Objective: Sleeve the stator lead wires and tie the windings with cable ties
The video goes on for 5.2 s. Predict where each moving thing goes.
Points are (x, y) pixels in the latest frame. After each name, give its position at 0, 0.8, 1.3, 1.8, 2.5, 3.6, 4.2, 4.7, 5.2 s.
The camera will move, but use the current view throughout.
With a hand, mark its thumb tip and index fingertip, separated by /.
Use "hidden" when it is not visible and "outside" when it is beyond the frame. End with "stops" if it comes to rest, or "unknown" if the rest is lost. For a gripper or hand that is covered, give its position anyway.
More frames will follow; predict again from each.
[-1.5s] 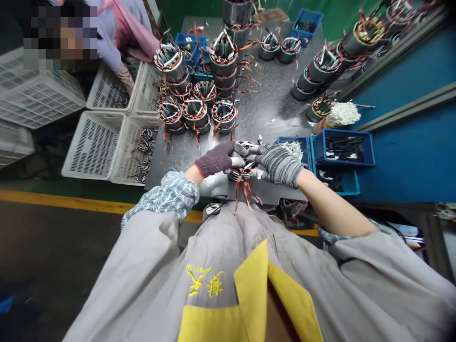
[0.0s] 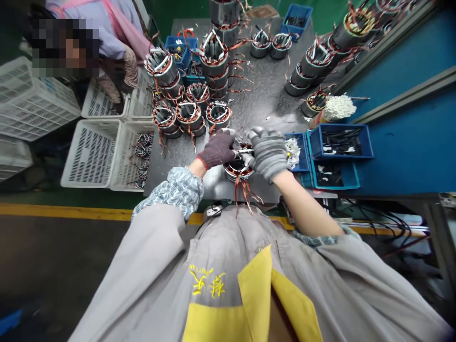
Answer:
copper-wound stator: (239, 161) (247, 162) (253, 158) (247, 161) (247, 158) (248, 159) (252, 161) (244, 160) (241, 161)
blue bin of black sleeves: (342, 142) (342, 142) (342, 142) (356, 152) (353, 161) stops
bunch of black sleeves: hidden hidden hidden hidden hidden hidden (297, 139) (276, 151) (267, 153)
left hand: (231, 153)/(235, 148) (241, 150)/(246, 142) (259, 147)/(260, 145) (242, 150)/(244, 143) (243, 147)/(242, 145) (243, 148)/(244, 145) (268, 152)/(268, 141) (235, 140)/(229, 139) (234, 142)/(231, 141)

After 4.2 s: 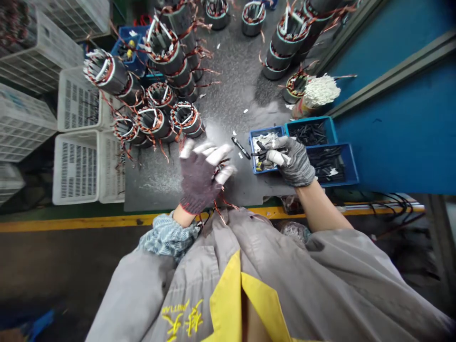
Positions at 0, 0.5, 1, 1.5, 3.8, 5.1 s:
bunch of black sleeves: (262, 147) (245, 159) (235, 163) (238, 160) (222, 160) hidden
left hand: (230, 167)/(229, 153) (195, 154)/(190, 153) (196, 156)/(194, 154) (196, 157)/(195, 154) (193, 156)/(189, 152) (200, 158)/(200, 153)
right hand: (260, 153)/(270, 150) (250, 165)/(247, 161) (240, 167)/(231, 164) (242, 164)/(238, 162) (225, 163)/(225, 162) (238, 158)/(233, 161)

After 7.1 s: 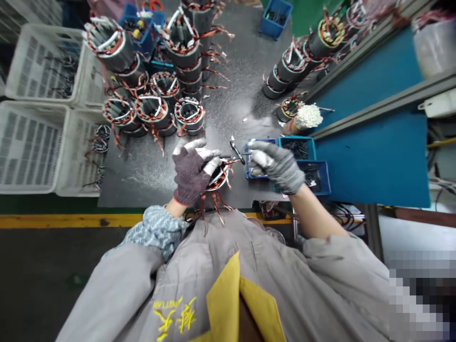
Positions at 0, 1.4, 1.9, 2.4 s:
copper-wound stator: (216, 175) (208, 169) (208, 171) (213, 173)
blue bin of black sleeves: (311, 178) hidden (303, 148) (303, 148)
left hand: (214, 159)/(217, 155) (215, 153)/(223, 140) (218, 160)/(218, 150) (208, 160)/(210, 156)

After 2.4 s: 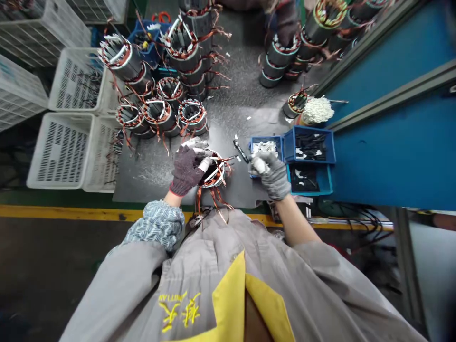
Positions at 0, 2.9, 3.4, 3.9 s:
copper-wound stator: (212, 171) (162, 163) stops
copper-wound stator: hidden (215, 172) (209, 169) (191, 139)
left hand: (205, 159)/(207, 155) (211, 160)/(214, 157) (222, 180)/(218, 171) (201, 151)/(199, 152)
right hand: (249, 159)/(247, 158) (210, 121)/(216, 140) unknown

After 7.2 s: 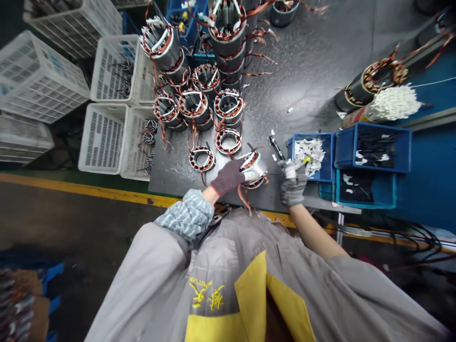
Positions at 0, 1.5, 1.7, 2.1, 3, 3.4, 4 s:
copper-wound stator: (252, 167) (227, 134) stops
left hand: (257, 178)/(253, 169) (239, 167)/(245, 156) (238, 167)/(243, 159) (247, 167)/(252, 165) unknown
right hand: (285, 162)/(272, 165) (264, 165)/(262, 167) (249, 172)/(247, 165) (249, 171)/(249, 170) (253, 172)/(255, 170) (255, 171)/(259, 170) unknown

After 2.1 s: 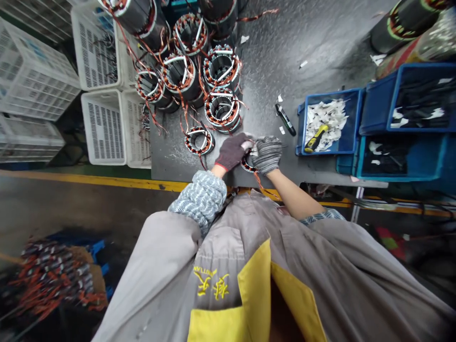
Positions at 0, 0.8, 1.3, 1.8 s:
right hand: (253, 150)/(253, 150) (257, 151)/(259, 149) (259, 150)/(264, 148) unknown

